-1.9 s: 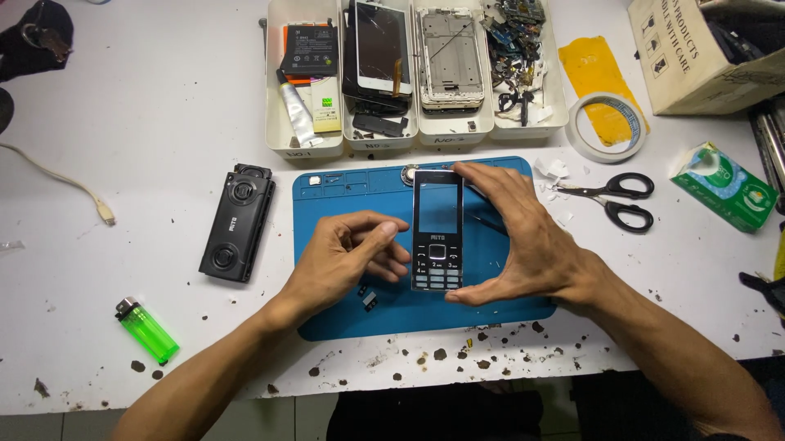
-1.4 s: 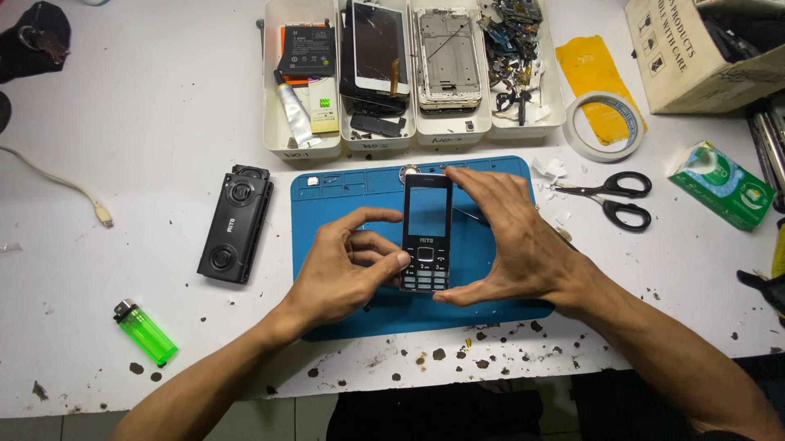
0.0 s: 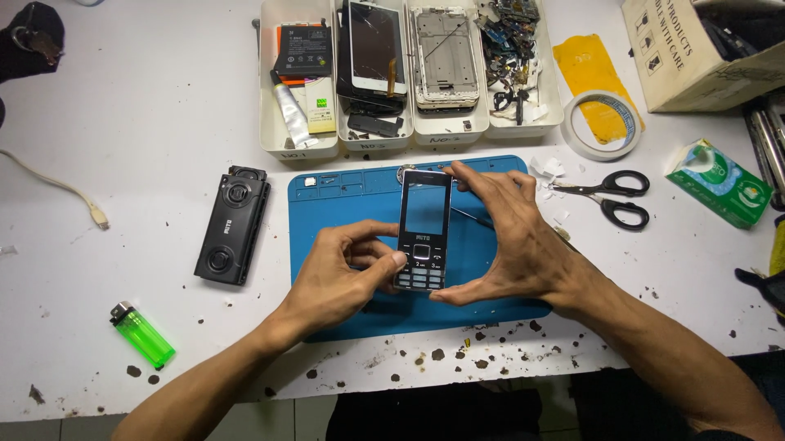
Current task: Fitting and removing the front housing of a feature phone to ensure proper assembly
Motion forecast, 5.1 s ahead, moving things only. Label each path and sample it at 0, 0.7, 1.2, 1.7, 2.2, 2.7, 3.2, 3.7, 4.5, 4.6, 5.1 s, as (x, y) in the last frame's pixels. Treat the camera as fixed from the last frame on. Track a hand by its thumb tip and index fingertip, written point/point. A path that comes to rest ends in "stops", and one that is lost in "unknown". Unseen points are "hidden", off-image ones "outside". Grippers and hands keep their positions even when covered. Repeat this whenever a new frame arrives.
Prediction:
black feature phone front housing with keypad: (423, 232) (431, 244) (434, 237) (441, 230) (440, 230) (434, 236) (427, 244) (424, 246) stops
left hand: (406, 256)/(408, 233) (410, 263)/(421, 245) (401, 246)/(408, 249) (338, 192)/(353, 239) (302, 178)/(313, 230) (326, 188)/(320, 170) (314, 201)/(314, 197) (313, 212)/(322, 228) (367, 279)/(385, 273) (377, 284)/(394, 278) (386, 291)/(406, 286)
right hand: (437, 302)/(460, 165) (447, 311)/(467, 180) (447, 306)/(479, 173) (451, 302)/(486, 164) (450, 301)/(482, 165) (450, 305)/(470, 169) (449, 312)/(456, 176) (450, 314)/(445, 181) (447, 314)/(437, 182) stops

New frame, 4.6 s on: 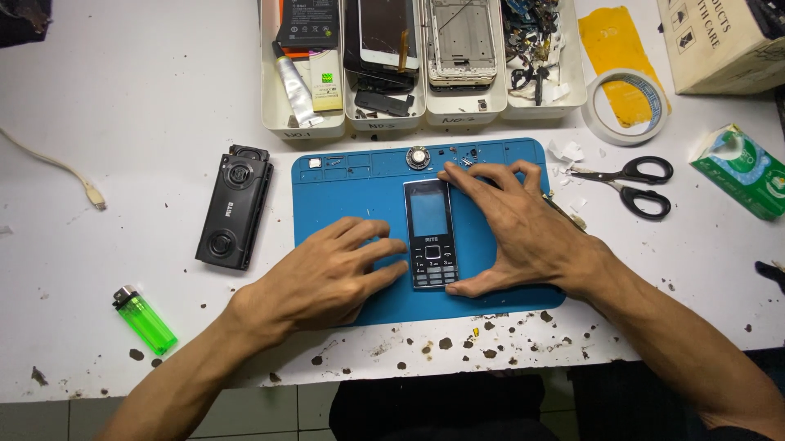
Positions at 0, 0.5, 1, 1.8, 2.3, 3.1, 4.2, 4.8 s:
left hand: (384, 270)/(402, 264) (393, 278)/(414, 272) (392, 279)/(417, 272) (392, 279)/(419, 267) (394, 278)/(416, 269) (346, 213)/(341, 212) (336, 234)/(341, 232) (335, 231)/(336, 228)
right hand: (454, 301)/(449, 163) (452, 302)/(446, 169) (461, 302)/(451, 265) (453, 302)/(448, 261) (463, 305)/(448, 271) (476, 213)/(468, 212) stops

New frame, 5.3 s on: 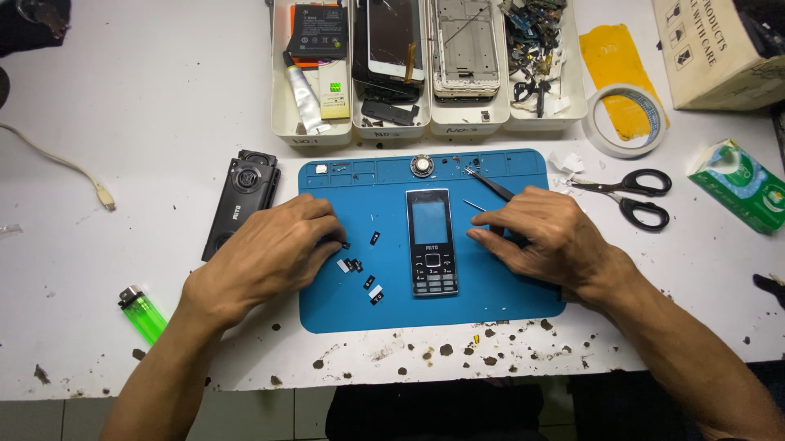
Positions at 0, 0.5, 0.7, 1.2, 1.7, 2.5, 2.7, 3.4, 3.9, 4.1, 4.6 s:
small black number 5 keycap: (345, 245) (345, 245) (344, 246) (408, 251) (438, 261) (435, 278) (433, 278) (436, 277) stops
left hand: (340, 244)/(343, 239) (340, 244)/(341, 239) (336, 244)/(335, 239) (396, 254)/(404, 246) (432, 261)/(446, 242) (411, 293)/(408, 287) (418, 291)/(409, 286) (424, 290)/(422, 285) (424, 288)/(427, 286) (423, 288)/(424, 284) (423, 287)/(420, 283)
right hand: (472, 229)/(472, 222) (470, 230)/(469, 224) (470, 231)/(468, 225) (447, 263)/(430, 251) (453, 258)/(438, 260) (448, 276)/(442, 278) (446, 278)/(443, 280) (439, 276)/(445, 280) (445, 269)/(440, 274) (457, 266)/(452, 270) (450, 293)/(444, 280)

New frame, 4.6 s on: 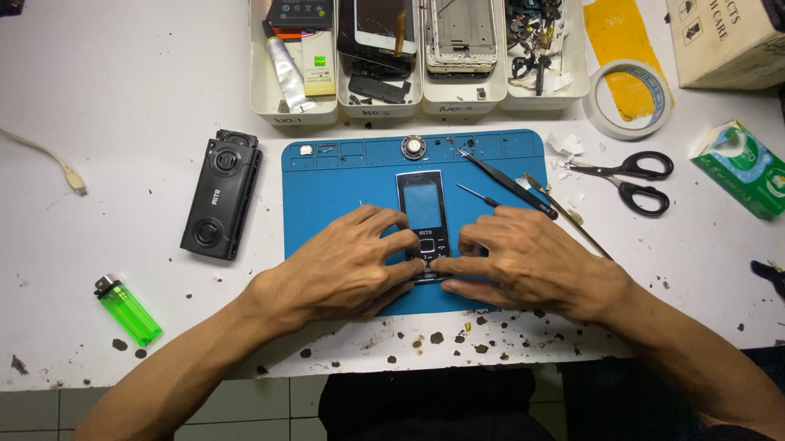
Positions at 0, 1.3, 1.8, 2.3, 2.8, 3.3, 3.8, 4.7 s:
black feature phone front housing with keypad: (424, 227) (424, 227) (424, 227) (425, 226) (435, 220) (423, 207) stops
small black number 5 keycap: (430, 263) (430, 263) (430, 263) (430, 263) (438, 261) (427, 249) stops
left hand: (413, 276)/(410, 271) (407, 274)/(408, 272) (412, 281)/(416, 271) (403, 224)/(403, 227) (402, 216)/(382, 166) (413, 248)/(414, 196) stops
right hand: (441, 281)/(436, 268) (441, 294)/(427, 269) (445, 290)/(435, 256) (435, 290)/(431, 165) (439, 285)/(455, 151) (451, 244)/(452, 160) (446, 244)/(435, 222) (448, 237)/(437, 212)

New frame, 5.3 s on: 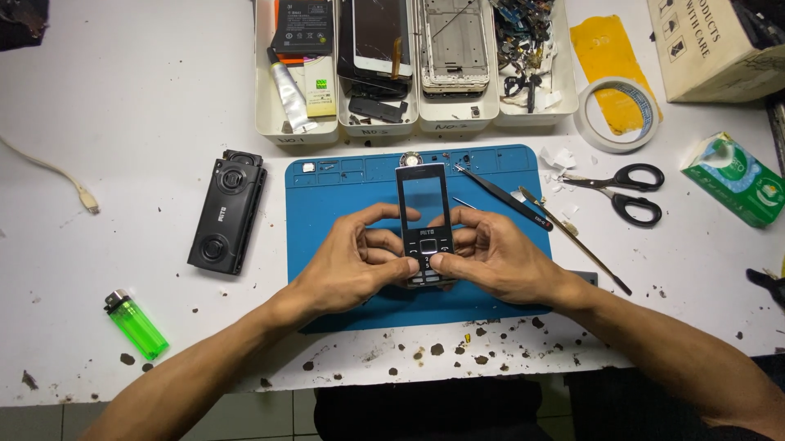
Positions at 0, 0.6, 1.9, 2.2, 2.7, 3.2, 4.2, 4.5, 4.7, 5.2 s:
black feature phone front housing with keypad: (426, 225) (428, 220) (422, 210) (423, 214) (427, 211) (426, 207) (425, 230) (428, 225) (433, 224) (435, 225)
small black number 5 keycap: (428, 265) (430, 260) (420, 250) (422, 256) (424, 254) (429, 249) (423, 264) (422, 268) (428, 267) (432, 268)
left hand: (412, 267)/(419, 215) (415, 264)/(418, 213) (413, 242)/(419, 215) (415, 249)/(418, 223) (409, 242)/(420, 219) (408, 232)/(420, 216) (417, 267)/(421, 233) (411, 259)/(426, 228) (410, 258)/(431, 233) (409, 261)/(411, 227)
right hand: (434, 262)/(422, 234) (432, 262)/(424, 230) (446, 230)/(425, 225) (447, 241)/(432, 232) (446, 241)/(437, 231) (457, 220)/(433, 208) (433, 295)/(453, 163) (437, 291)/(463, 153) (441, 290)/(469, 157) (445, 292)/(474, 151)

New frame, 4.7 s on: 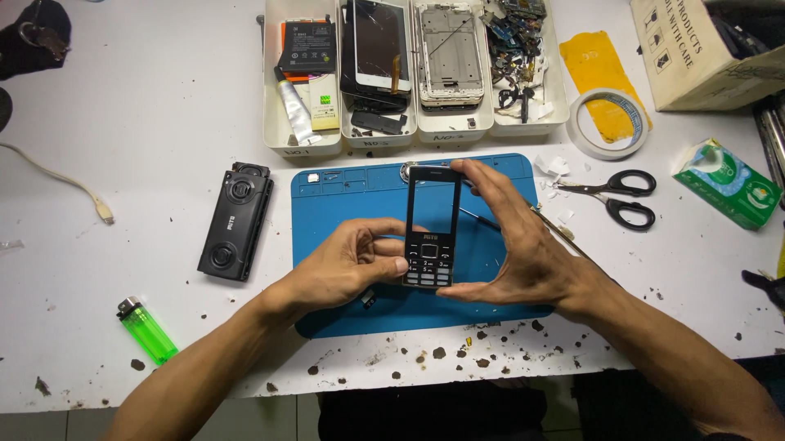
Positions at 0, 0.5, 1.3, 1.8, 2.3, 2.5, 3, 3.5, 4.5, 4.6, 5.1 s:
black feature phone front housing with keypad: (432, 228) (433, 227) (428, 248) stops
small black number 5 keycap: (428, 269) (431, 270) (430, 282) stops
left hand: (411, 263)/(432, 239) (411, 266)/(412, 234) (383, 280)/(358, 286) unknown
right hand: (441, 294)/(465, 165) (445, 296)/(470, 159) (446, 316)/(443, 179) (448, 281)/(440, 229) outside outside (457, 295)/(393, 228) (323, 147)/(316, 93) (521, 169)/(504, 175) (546, 169)/(526, 184) (527, 175)/(508, 177)

